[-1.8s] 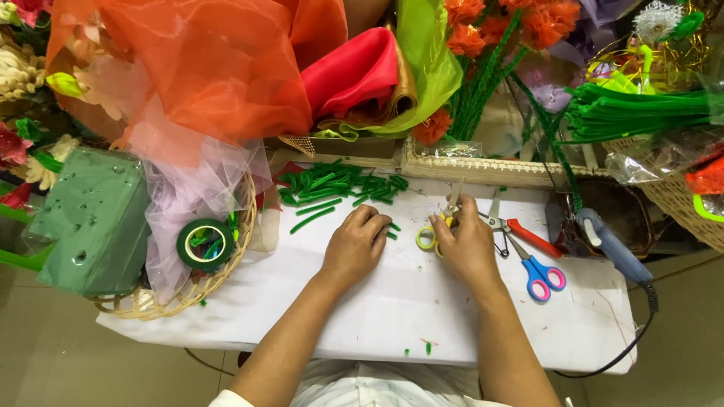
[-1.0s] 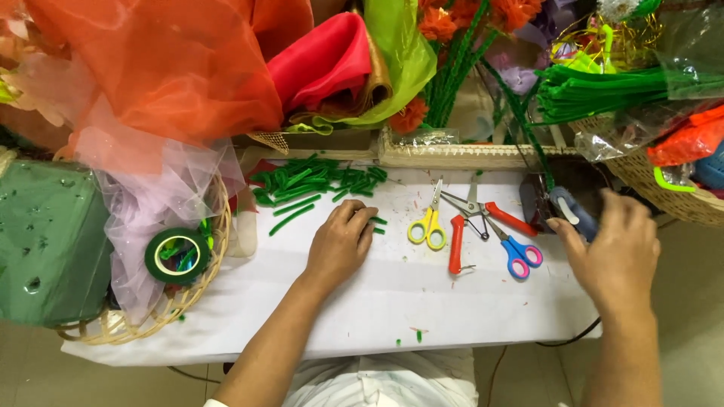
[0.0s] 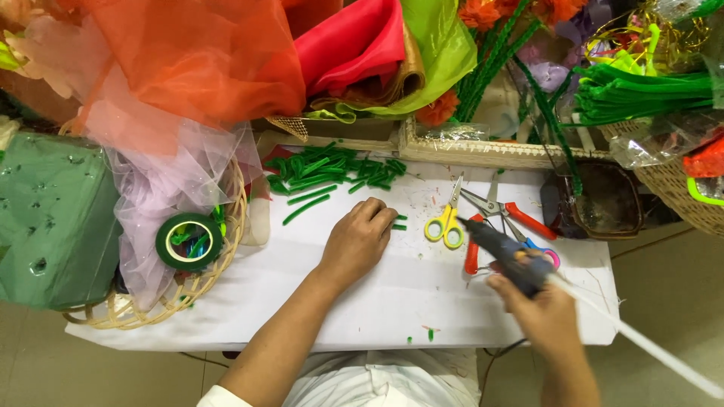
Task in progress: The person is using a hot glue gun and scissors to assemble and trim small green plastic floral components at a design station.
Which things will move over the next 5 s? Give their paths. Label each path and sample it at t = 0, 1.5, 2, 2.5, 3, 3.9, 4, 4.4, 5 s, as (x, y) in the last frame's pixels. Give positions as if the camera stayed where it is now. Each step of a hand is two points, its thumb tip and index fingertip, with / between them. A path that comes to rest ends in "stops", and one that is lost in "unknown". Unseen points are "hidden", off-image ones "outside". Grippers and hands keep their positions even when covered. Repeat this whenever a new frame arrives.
blue hot glue gun: (511, 258) (448, 244) (447, 245) (448, 245) (448, 246) (450, 247) (453, 245) (466, 245) (573, 244)
left hand: (389, 221)/(392, 216) (389, 222)/(386, 223) (381, 226)/(386, 225) (394, 227)/(388, 226) (384, 225)/(388, 226) (381, 226)/(386, 230) (380, 225)/(386, 230) (381, 225)/(382, 233) (392, 223)/(393, 218)
right hand: (492, 285)/(516, 255) (434, 259)/(444, 254) (434, 261)/(446, 257) (434, 261)/(445, 258) (434, 262)/(447, 261) (438, 263)/(451, 262) (440, 262)/(451, 254) (452, 265)/(457, 277) (552, 263)/(557, 265)

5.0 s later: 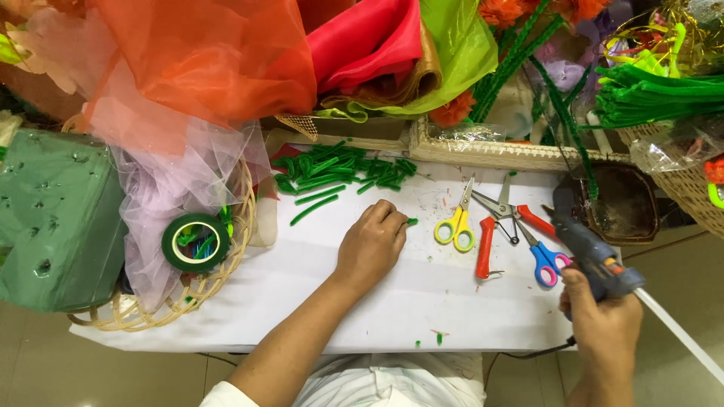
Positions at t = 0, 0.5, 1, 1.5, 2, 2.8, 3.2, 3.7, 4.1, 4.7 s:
yellow-handled scissors: (459, 219) (459, 219) (459, 219) (459, 219) (459, 219) (459, 219) (459, 219) (454, 208) (456, 217) (449, 203)
blue hot glue gun: (590, 251) (654, 239) (642, 218) (625, 215) (638, 230) stops
red-handled snips: (505, 213) (505, 213) (505, 213) (505, 213) (505, 213) (507, 212) (523, 213) (529, 215) stops
right hand: (567, 269)/(572, 272) (627, 248)/(634, 273) (616, 228)/(649, 228) (607, 228)/(632, 217) (679, 259)/(685, 250) (483, 227)/(493, 215) (494, 223)/(497, 221) (446, 210)/(467, 207) (447, 223)/(460, 210) (444, 199)/(453, 193)

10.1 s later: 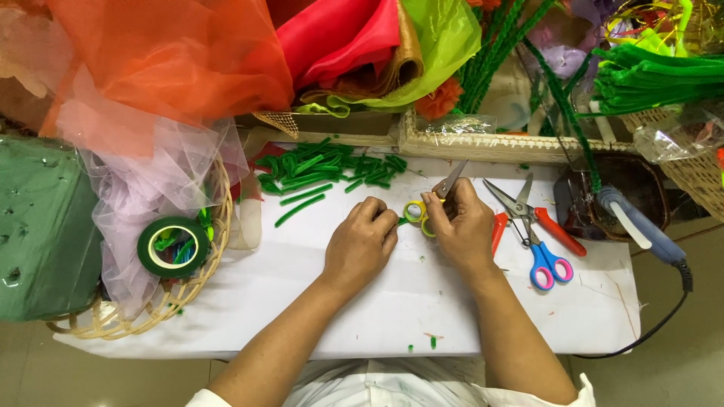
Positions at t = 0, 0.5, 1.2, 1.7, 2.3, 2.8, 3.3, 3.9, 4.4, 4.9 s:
right hand: (429, 196)/(441, 198) (432, 193)/(443, 199) (434, 193)/(448, 196) (427, 200)/(433, 204) (432, 197)/(435, 204) (426, 202)/(431, 209) (433, 196)/(437, 202) (424, 200)/(431, 208) (434, 198)/(439, 206) (425, 204)/(430, 210)

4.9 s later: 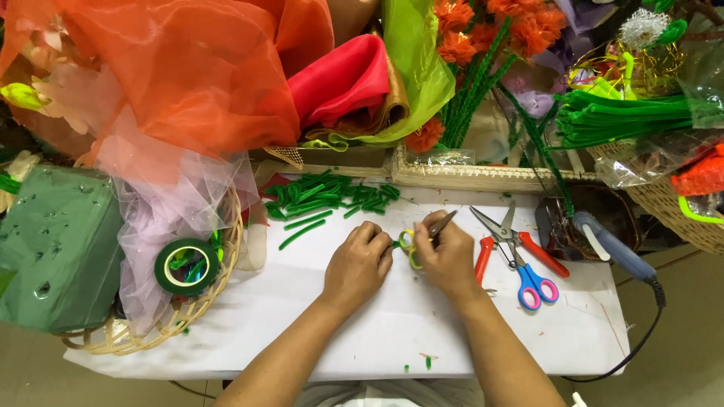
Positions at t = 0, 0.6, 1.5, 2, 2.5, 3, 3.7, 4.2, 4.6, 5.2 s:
yellow-handled scissors: (422, 239) (426, 235) (432, 230) (438, 224) (439, 222) (438, 224) (423, 231) (421, 230) (433, 225) (428, 227)
right hand: (415, 227)/(420, 232) (426, 221)/(429, 228) (432, 215)/(433, 223) (437, 212)/(445, 213) (434, 216)/(446, 209) (435, 218)/(456, 200) (420, 220)/(438, 214) (416, 220)/(432, 221) (434, 215)/(446, 216) (428, 217)/(442, 218)

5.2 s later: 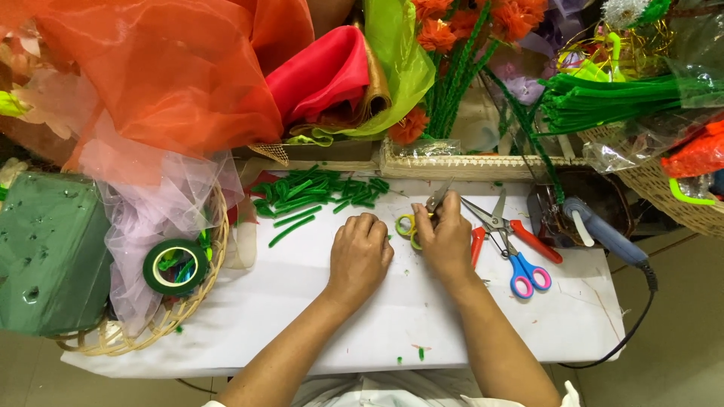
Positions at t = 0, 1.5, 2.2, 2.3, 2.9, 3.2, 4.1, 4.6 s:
yellow-handled scissors: (420, 219) (443, 211) stops
left hand: (381, 240)/(382, 240) (381, 235)/(384, 231) (379, 237)/(380, 230) (382, 238)/(381, 228) (360, 226)/(362, 210) (353, 226)/(356, 211) (355, 228)/(355, 212) (349, 219)/(353, 211)
right hand: (417, 209)/(432, 210) (395, 231)/(394, 228) (394, 228)/(396, 224) (394, 227)/(394, 223) (384, 213)/(376, 202) (376, 202)/(367, 199) (372, 194)/(370, 191) (362, 212)/(359, 210)

